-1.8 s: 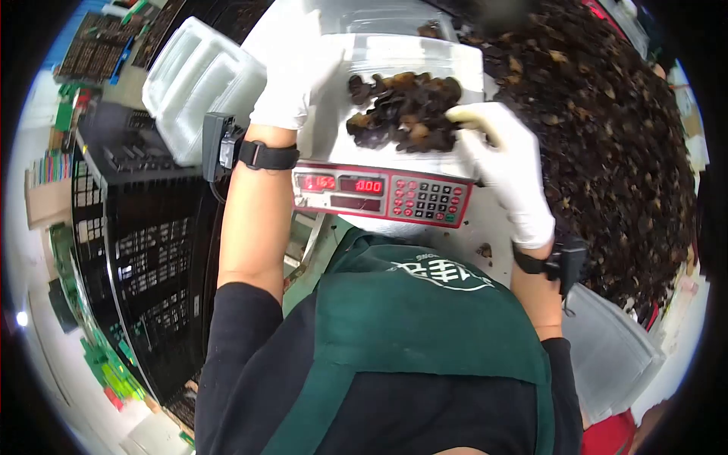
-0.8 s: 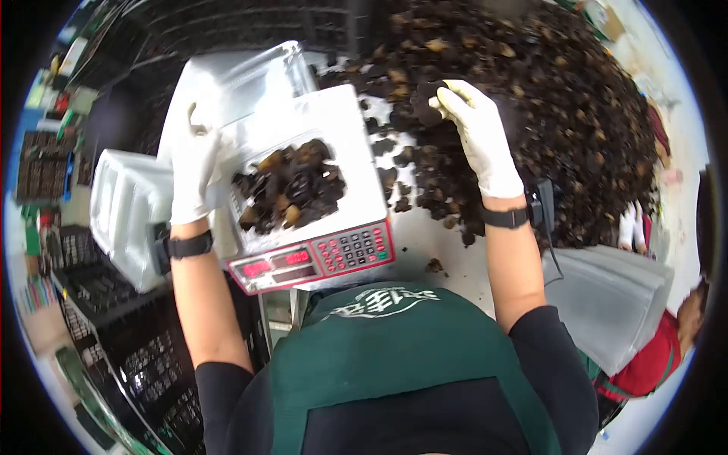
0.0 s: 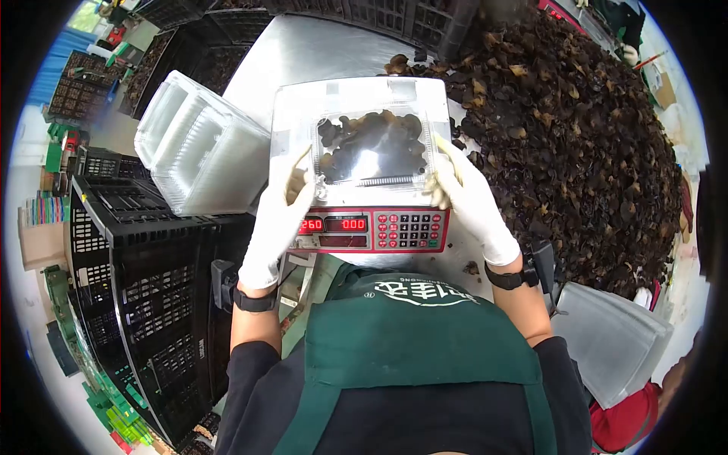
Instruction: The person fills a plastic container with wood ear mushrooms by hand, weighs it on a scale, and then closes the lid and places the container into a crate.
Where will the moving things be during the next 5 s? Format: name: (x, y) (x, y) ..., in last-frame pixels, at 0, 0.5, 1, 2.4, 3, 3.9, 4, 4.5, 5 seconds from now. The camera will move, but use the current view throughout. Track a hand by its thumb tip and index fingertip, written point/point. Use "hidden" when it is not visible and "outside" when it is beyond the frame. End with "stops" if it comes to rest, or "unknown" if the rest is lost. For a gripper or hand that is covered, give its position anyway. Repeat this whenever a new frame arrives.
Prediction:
clear plastic clamshell container: (371, 150) (371, 161) (275, 237) hidden hidden hidden hidden hidden hidden
clear plastic clamshell container: hidden hidden hidden hidden (162, 78) (379, 125) stops
handful of wood ear mushrooms: hidden hidden hidden hidden hidden (559, 137) (541, 126) (372, 144) (383, 143)
left hand: (312, 188)/(305, 148) (323, 208)/(298, 163) (238, 295)/(177, 219) (190, 186)/(173, 154) (161, 129)/(158, 122) (331, 162)/(336, 127) (339, 167)/(342, 129) (361, 181)/(345, 123) (357, 171)/(335, 114)
right hand: (435, 167)/(433, 140) (435, 184)/(435, 144) (379, 226)/(370, 164) (455, 194)/(443, 166) (552, 168)/(586, 139) (562, 138)/(563, 132) (549, 127)/(549, 118) (407, 148)/(401, 105) (516, 173)/(532, 139)

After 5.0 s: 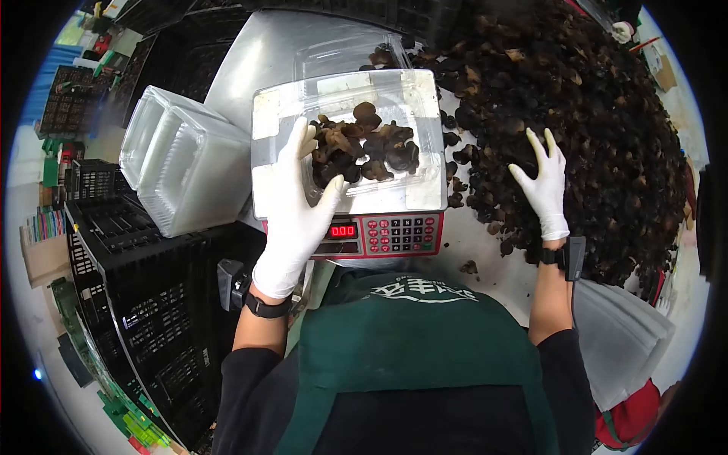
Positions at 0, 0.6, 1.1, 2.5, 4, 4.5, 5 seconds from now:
handful of wood ear mushrooms: hidden hidden hidden (602, 220) (397, 119) (368, 140) (368, 140)
left hand: (338, 182)/(308, 124) (309, 121)/(306, 109) (376, 117)/(375, 113) (523, 333)/(541, 310) (297, 161)/(283, 123) (341, 173)/(325, 127) (263, 88)/(258, 66)
right hand: (515, 167)/(532, 130) (552, 132)/(550, 123) (560, 152)/(560, 144) (616, 221)/(610, 211) (396, 115)/(399, 103) (465, 125)/(463, 82) (515, 163)/(514, 151)

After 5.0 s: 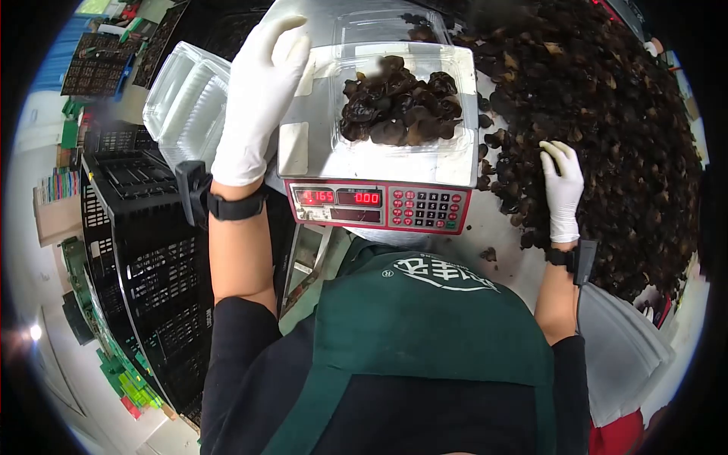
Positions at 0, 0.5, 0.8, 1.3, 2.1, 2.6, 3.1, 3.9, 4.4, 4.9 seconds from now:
clear plastic clamshell container: (396, 91) (392, 88) (394, 91) (398, 75) (396, 89) (392, 85) (399, 96) (411, 102) (334, 130) (80, 297)
left hand: (303, 41)/(299, 21) (334, 29)/(322, 9) (330, 29)/(318, 2) (319, 31)/(319, 15) (318, 7)/outside outside/(286, 8) (324, 21)/outside (354, 159)/(345, 130) (258, 268)/(212, 199) (97, 341)/(90, 323)
right hand: (546, 154)/(546, 142) (561, 92)/(543, 109) (450, 33)/(433, 39) (456, 13)/(447, 1) (483, 56)/(476, 42) (400, 29)/(400, 21) (453, 76)/(443, 49) (477, 130)/(469, 124) (434, 177)/(435, 138) (361, 149)/(347, 118)

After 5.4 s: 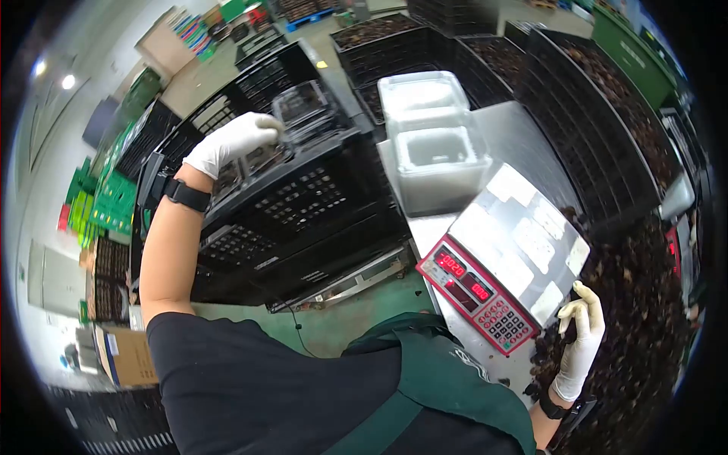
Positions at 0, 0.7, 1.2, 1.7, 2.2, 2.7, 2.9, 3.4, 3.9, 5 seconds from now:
clear plastic clamshell container: hidden hidden (489, 112) (549, 257) (544, 264) (548, 258) (543, 264) (543, 262) (543, 262) (553, 265)
handful of wood ear mushrooms: hidden hidden hidden hidden (614, 312) (535, 266) (539, 273) stops
left hand: (275, 138)/(281, 135) (474, 169)/(479, 153) (468, 140)/(466, 130) (525, 306)/(546, 295) (528, 246)/(543, 231) (525, 282)/(552, 232) (521, 284)/(548, 234) (558, 228)/(570, 209) (560, 205)/(565, 202) (526, 253)/(551, 236)
right hand: (581, 302)/(576, 285) (573, 375)/(585, 369) (592, 320)/(595, 319) (594, 308)/(605, 300) (626, 304)/(623, 297) (554, 287)/(572, 251) (608, 291)/(625, 272) (598, 321)/(604, 317) (612, 312)/(624, 300) (625, 295)/(619, 280)

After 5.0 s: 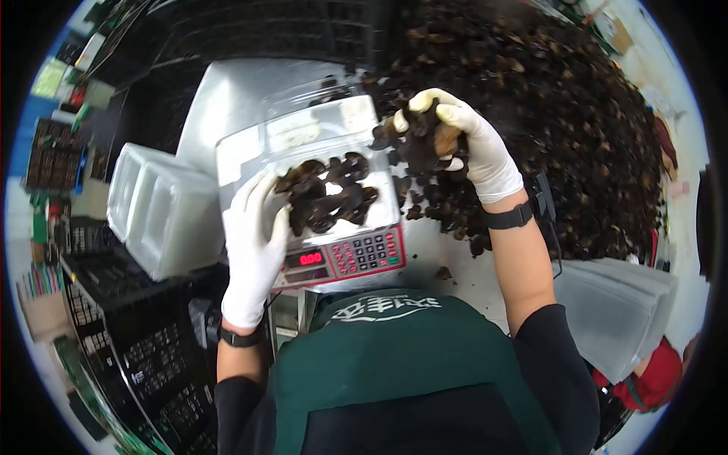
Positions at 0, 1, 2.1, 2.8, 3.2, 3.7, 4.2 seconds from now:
clear plastic clamshell container: (324, 176) (308, 178) (317, 170) (313, 180) (319, 192) (327, 188) (287, 202)
handful of wood ear mushrooms: (421, 139) (318, 189) (318, 189) (318, 189) hidden hidden hidden
wood ear mushroom piece: hidden hidden (359, 211) (435, 195) (406, 209) (408, 212) hidden
left hand: (275, 213)/(271, 175) (210, 178)/(186, 142) (267, 124)/(249, 100) (232, 178)/(242, 141) (256, 234)/(251, 195) (280, 239)/(267, 201) (233, 339)/(176, 267)
right hand: (436, 107)/(407, 101) (481, 166)/(474, 158) (363, 219)/(352, 200) (408, 202)/(401, 183) (382, 213)/(382, 215) (390, 213)/(388, 228) (385, 242)/(392, 251)

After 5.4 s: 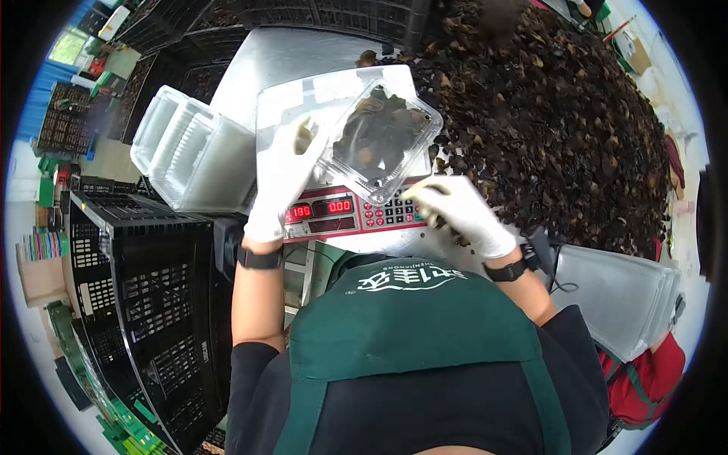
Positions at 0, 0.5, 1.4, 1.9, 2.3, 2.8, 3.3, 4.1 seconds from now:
clear plastic clamshell container: (380, 139) (378, 127) (88, 292) hidden hidden hidden hidden hidden
clear plastic clamshell container: hidden hidden hidden hidden hidden (315, 97) (360, 118) (359, 111)
left hand: (322, 140)/(309, 122) (338, 175)/(327, 142) (84, 316)/(91, 307) (123, 218)/(98, 170) (199, 163)/(193, 161) (314, 160)/(318, 137) (357, 182)/(367, 160) (373, 188)/(384, 163)
right hand: (416, 193)/(407, 200) (417, 194)/(410, 209) (418, 166)/(410, 179) (425, 177)/(414, 184) (488, 178)/(479, 180) (535, 111)/(537, 102) (557, 93)/(560, 93) (449, 24)/(459, 3)

